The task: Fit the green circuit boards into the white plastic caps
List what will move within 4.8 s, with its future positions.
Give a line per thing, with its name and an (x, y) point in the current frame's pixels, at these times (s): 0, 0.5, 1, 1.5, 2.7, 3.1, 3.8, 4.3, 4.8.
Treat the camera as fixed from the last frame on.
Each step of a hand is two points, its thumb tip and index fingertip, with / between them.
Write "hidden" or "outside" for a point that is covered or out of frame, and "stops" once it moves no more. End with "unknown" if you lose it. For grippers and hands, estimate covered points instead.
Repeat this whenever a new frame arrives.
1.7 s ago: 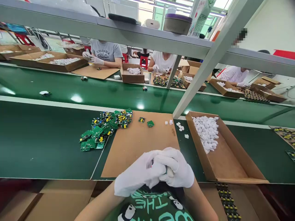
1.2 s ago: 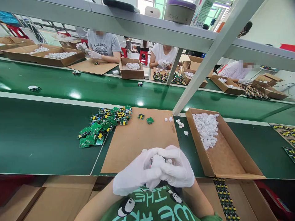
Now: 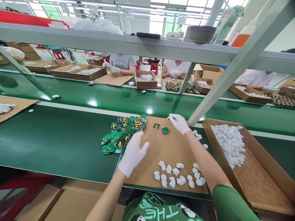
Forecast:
green circuit board: hidden hidden hidden (147, 135) (172, 171) (172, 170) (173, 176) (168, 177) (171, 178)
white plastic cap: hidden hidden hidden (186, 162) (179, 165) (178, 169) (180, 175) (179, 179) (176, 184)
left hand: (146, 142)/(143, 133) (142, 134)/(146, 128) (140, 134)/(145, 133) (148, 138)/(148, 129) (171, 165)/(180, 163) (174, 169)/(180, 164) (176, 171)/(171, 187) (183, 183)/(186, 185) (186, 190)/(185, 195)
right hand: (168, 121)/(168, 121) (180, 139)/(178, 133) (182, 163)/(174, 159) (183, 168)/(185, 162) (179, 167)/(177, 156) (179, 173)/(176, 166) (175, 189)/(177, 171) (175, 190)/(171, 177) (173, 198)/(171, 182)

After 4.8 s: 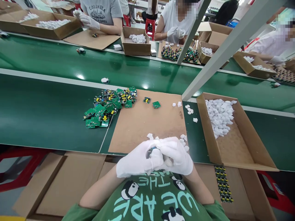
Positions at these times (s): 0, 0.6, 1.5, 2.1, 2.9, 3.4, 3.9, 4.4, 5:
green circuit board: (152, 151) (149, 153) (150, 155) (146, 148) (165, 92) stops
white plastic cap: (157, 156) hidden hidden hidden (165, 91) stops
green circuit board: hidden hidden hidden hidden (104, 119) (128, 124) (132, 128) (144, 133) (149, 132)
white plastic cap: hidden hidden hidden hidden hidden hidden (154, 134) (163, 134) (168, 135)
left hand: (166, 161)/(165, 164) (162, 162)/(165, 161) (165, 164)/(164, 165) (161, 155)/(163, 155) (111, 118)/(99, 110) (130, 123)/(130, 119) (137, 128)/(135, 121) (151, 138)/(145, 125) (146, 129)/(152, 126)
right hand: (152, 167)/(151, 154) (156, 165)/(149, 152) (158, 161)/(153, 151) (151, 157)/(145, 143) (150, 133)/(149, 126) (149, 142)/(144, 138) (152, 134)/(151, 130) (163, 136)/(162, 129) (170, 134)/(166, 131)

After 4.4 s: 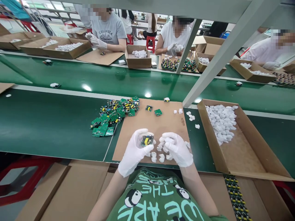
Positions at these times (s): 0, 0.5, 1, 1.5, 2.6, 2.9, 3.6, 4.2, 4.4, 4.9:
green circuit board: (147, 140) (152, 139) (152, 143) hidden (151, 157) (152, 161) (159, 161) (161, 160) (160, 159) (159, 157)
white plastic cap: (165, 141) (170, 140) (157, 141) (151, 143) (147, 160) (148, 163) (143, 155) (144, 153) (143, 155) (145, 158)
left hand: (153, 144)/(147, 132) (148, 135)/(154, 133) (147, 139)/(154, 131) unknown
right hand: (164, 142)/(163, 136) (171, 140)/(168, 138) (157, 148)/(153, 144) (155, 146)/(153, 142) (158, 169)/(156, 155) (158, 174)/(154, 164) (159, 170)/(157, 153) (162, 170)/(156, 152) (158, 172)/(159, 150) (165, 174)/(159, 161)

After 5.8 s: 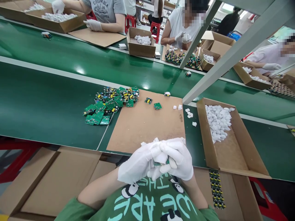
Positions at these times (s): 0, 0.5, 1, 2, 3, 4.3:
green circuit board: (162, 162) (163, 166) (162, 160) hidden (167, 87) (167, 87)
white plastic cap: (160, 155) (153, 164) (153, 160) (172, 88) (168, 85) (168, 85)
green circuit board: hidden hidden hidden hidden (110, 120) (152, 142)
left hand: (164, 143)/(170, 161) (168, 166)/(167, 175) (162, 149)/(165, 158) (116, 123)/(112, 116) (116, 125)/(109, 113) (155, 142)/(161, 141)
right hand: (161, 169)/(161, 145) (157, 172)/(156, 149) (160, 167)/(163, 151) (167, 92)/(168, 90) (145, 145)/(142, 137) (157, 147)/(154, 141)

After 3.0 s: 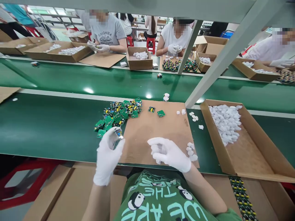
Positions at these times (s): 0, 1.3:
green circuit board: (118, 133) (158, 151)
left hand: (123, 137)/(117, 126) (161, 150)/(167, 149)
right hand: (152, 154)/(148, 147) (163, 155)/(160, 150)

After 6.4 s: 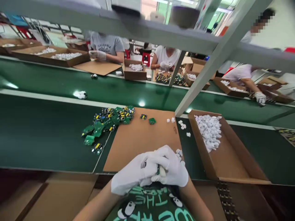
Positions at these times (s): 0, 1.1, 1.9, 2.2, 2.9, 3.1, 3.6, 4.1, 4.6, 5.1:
green circuit board: (156, 168) hidden hidden (143, 138) (149, 107) stops
white plastic cap: (151, 166) hidden hidden (140, 136) (149, 105) stops
green circuit board: (97, 149) (97, 149) (97, 149) (97, 149) (99, 152) (102, 145) (138, 149) (139, 155) (145, 151) (147, 147)
white plastic cap: hidden hidden hidden hidden hidden hidden (155, 147) (161, 150) (158, 148) (158, 153)

